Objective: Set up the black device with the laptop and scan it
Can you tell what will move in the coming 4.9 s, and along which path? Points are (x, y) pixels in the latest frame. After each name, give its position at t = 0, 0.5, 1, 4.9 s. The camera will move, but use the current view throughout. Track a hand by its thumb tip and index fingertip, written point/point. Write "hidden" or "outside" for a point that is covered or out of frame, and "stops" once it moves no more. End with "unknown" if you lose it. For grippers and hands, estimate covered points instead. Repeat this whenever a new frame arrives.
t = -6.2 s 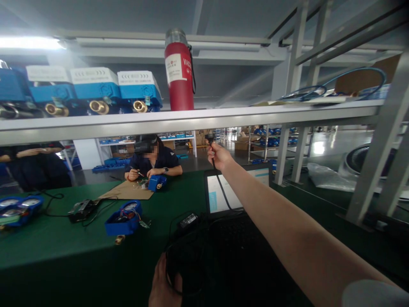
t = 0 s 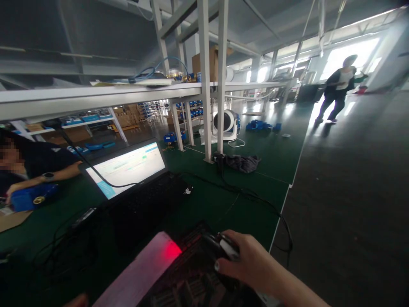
black computer mouse: (216, 247) (205, 276) (201, 276) hidden
white label strip: hidden hidden (258, 209) (278, 201)
right hand: (217, 267)/(218, 252) (206, 285)/(194, 261) (240, 193)/(242, 195) (253, 192)/(253, 191)

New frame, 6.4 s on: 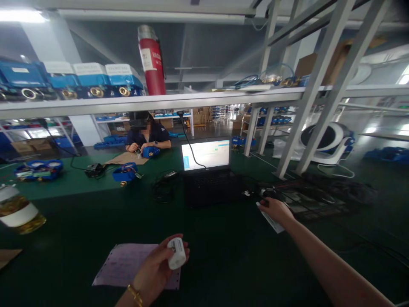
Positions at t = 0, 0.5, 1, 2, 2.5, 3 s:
pink paper sheet: (135, 266) (135, 266) (135, 266) (203, 234) (220, 203) hidden
small white plastic device: (176, 252) (171, 248) (166, 246) (182, 207) (182, 206) (180, 239)
white label strip: (272, 220) (229, 187) (223, 183) stops
left hand: (177, 247)/(179, 236) (168, 243)/(174, 233) (166, 242)/(166, 233) (181, 197)/(181, 199) (182, 195)/(182, 197) (174, 246)/(175, 225)
right hand: (260, 205)/(262, 205) (232, 181)/(233, 179) unknown

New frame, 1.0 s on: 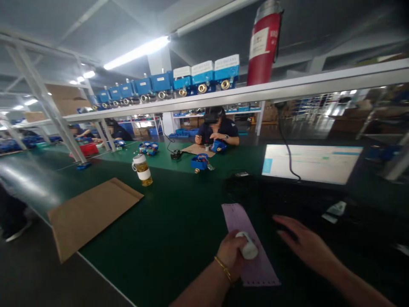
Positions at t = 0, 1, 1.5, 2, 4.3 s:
pink paper sheet: (249, 243) (333, 272) (356, 239) hidden (362, 236)
small white plastic device: (247, 246) (263, 212) (266, 211) (259, 246) (251, 233)
left hand: (248, 242)/(244, 231) (263, 200)/(263, 203) (266, 198)/(266, 201) (258, 252)/(255, 229) unknown

